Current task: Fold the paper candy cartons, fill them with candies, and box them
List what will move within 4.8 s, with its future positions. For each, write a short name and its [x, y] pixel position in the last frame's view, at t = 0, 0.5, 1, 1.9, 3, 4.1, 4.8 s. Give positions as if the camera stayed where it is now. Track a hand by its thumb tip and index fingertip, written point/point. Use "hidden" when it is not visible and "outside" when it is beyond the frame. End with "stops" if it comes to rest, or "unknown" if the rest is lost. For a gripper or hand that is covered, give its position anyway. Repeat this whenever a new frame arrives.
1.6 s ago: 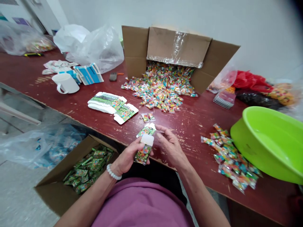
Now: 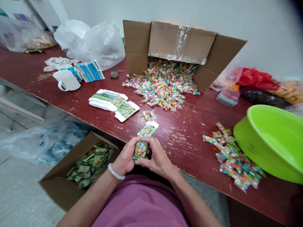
green printed candy carton: [140, 151] [105, 154] hidden hidden hidden hidden hidden
green printed candy carton: [148, 129] [148, 129] [147, 135] [138, 156] [144, 146] [139, 154] [142, 152]
left hand: [142, 137]/[145, 141] [103, 139]/[108, 139] [148, 142]/[143, 132] [153, 166]/[148, 163] [148, 148]/[143, 135] [141, 135]/[150, 136] [146, 137]/[152, 135]
right hand: [137, 162]/[140, 140] [135, 151]/[142, 126] [148, 134]/[153, 130] [145, 151]/[149, 149] [151, 139]/[155, 130] [146, 143]/[148, 145] [147, 141]/[149, 144]

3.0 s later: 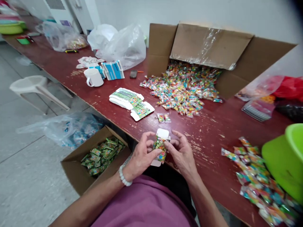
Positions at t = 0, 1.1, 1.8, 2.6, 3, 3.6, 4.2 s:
green printed candy carton: [160, 148] [156, 156] [158, 155] [157, 146] [144, 140] [154, 139] [160, 149]
small wrapped colorful candy: [167, 118] [167, 118] [167, 118] [167, 118] [168, 117] [167, 137] hidden
left hand: [163, 151]/[158, 136] [157, 137]/[164, 139] [162, 139]/[166, 138] [159, 139]/[159, 133] [149, 134]/[147, 127] [151, 135]/[143, 133] [164, 149]/[165, 145]
right hand: [166, 142]/[170, 134] [162, 145]/[162, 148] [163, 144]/[164, 147] [166, 123]/[164, 121] [167, 118]/[167, 114] [167, 136]/[170, 133] [166, 138]/[163, 139]

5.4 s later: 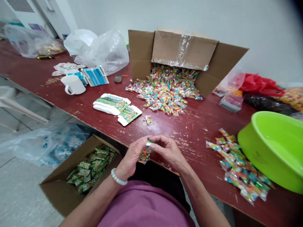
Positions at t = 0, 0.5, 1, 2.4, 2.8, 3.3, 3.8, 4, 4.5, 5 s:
green printed candy carton: [129, 114] [129, 114] [129, 114] [147, 136] [148, 149] [147, 145] [150, 146] [149, 153] [144, 156] [146, 155]
left hand: [149, 140]/[153, 138] [148, 138]/[154, 138] [141, 138]/[145, 137] [148, 144]/[141, 134] [147, 154]/[157, 158] [157, 149]/[156, 150] [151, 145]/[147, 135] [150, 144]/[151, 142] [145, 139]/[151, 141] [151, 142]/[156, 137]
right hand: [150, 146]/[149, 143] [150, 143]/[150, 146] [140, 162]/[140, 140] [156, 133]/[156, 131] [154, 141]/[150, 134] [152, 140]/[150, 142] [156, 139]/[154, 137] [155, 140]/[156, 143] [153, 143]/[151, 145] [151, 140]/[150, 141]

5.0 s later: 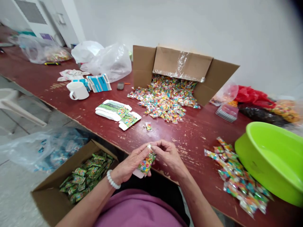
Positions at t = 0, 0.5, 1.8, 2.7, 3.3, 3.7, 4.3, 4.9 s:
green printed candy carton: [146, 162] [144, 161] [144, 163] [131, 145] [144, 162] [140, 159] [138, 161] [137, 160]
small wrapped colorful candy: [148, 127] [148, 127] [148, 127] [152, 134] [148, 147] hidden hidden hidden
left hand: [152, 149]/[156, 144] [148, 145]/[157, 153] [146, 147]/[153, 146] [130, 141]/[126, 136] [148, 165]/[152, 154] [142, 146]/[149, 148] [143, 145]/[146, 149] [140, 145]/[147, 142]
right hand: [151, 147]/[150, 148] [151, 148]/[151, 152] [149, 156]/[146, 157] [154, 131]/[151, 132] [150, 143]/[150, 145] [147, 149]/[146, 140] [145, 152]/[144, 153] [140, 160]/[139, 152]

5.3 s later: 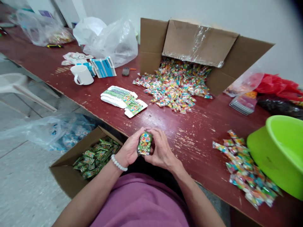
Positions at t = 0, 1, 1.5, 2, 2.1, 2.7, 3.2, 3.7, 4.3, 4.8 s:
green printed candy carton: [135, 107] [135, 106] [153, 132] [155, 140] [156, 140] [157, 141] [156, 149] [155, 147] [157, 141] [158, 148]
left hand: [146, 129]/[151, 129] [137, 113]/[130, 107] [153, 139]/[148, 130] [155, 142]/[163, 149] [156, 146]/[163, 151] [159, 146]/[163, 154] [163, 156]/[166, 150] [164, 153]/[161, 152] [159, 142]/[150, 127] [157, 140]/[158, 139]
right hand: [146, 153]/[146, 131] [149, 139]/[148, 134] [162, 127]/[161, 125] [161, 133]/[157, 129] [161, 135]/[156, 127] [159, 140]/[159, 133] [160, 148]/[162, 147] [162, 144]/[166, 138] [163, 135]/[165, 127] [163, 136]/[163, 135]

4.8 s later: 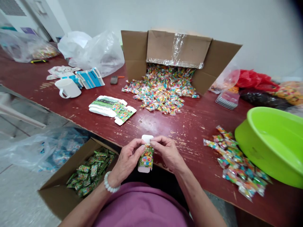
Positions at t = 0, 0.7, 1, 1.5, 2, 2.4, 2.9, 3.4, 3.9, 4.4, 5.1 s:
green printed candy carton: [146, 156] [143, 156] [144, 155] [145, 152] [135, 144] [140, 140] [146, 157] [142, 157] [142, 157] [138, 158] hidden
small wrapped colorful candy: hidden hidden hidden hidden [171, 109] [158, 132] hidden hidden hidden hidden hidden
left hand: [146, 147]/[148, 145] [142, 138]/[154, 143] [142, 139]/[153, 154] [147, 141]/[150, 138] [139, 142]/[135, 135] [141, 141]/[136, 133] [152, 159]/[154, 150] [146, 145]/[150, 146] [143, 139]/[151, 138] [140, 141]/[145, 139] [102, 138]/[98, 131]
right hand: [152, 142]/[152, 141] [147, 144]/[147, 145] [147, 141]/[149, 145] [152, 135]/[150, 137] [170, 111]/[168, 111] [164, 128]/[164, 130] [151, 147]/[150, 150] [146, 146]/[147, 146] [145, 147]/[146, 148] [136, 163]/[139, 147] [139, 146]/[139, 136]

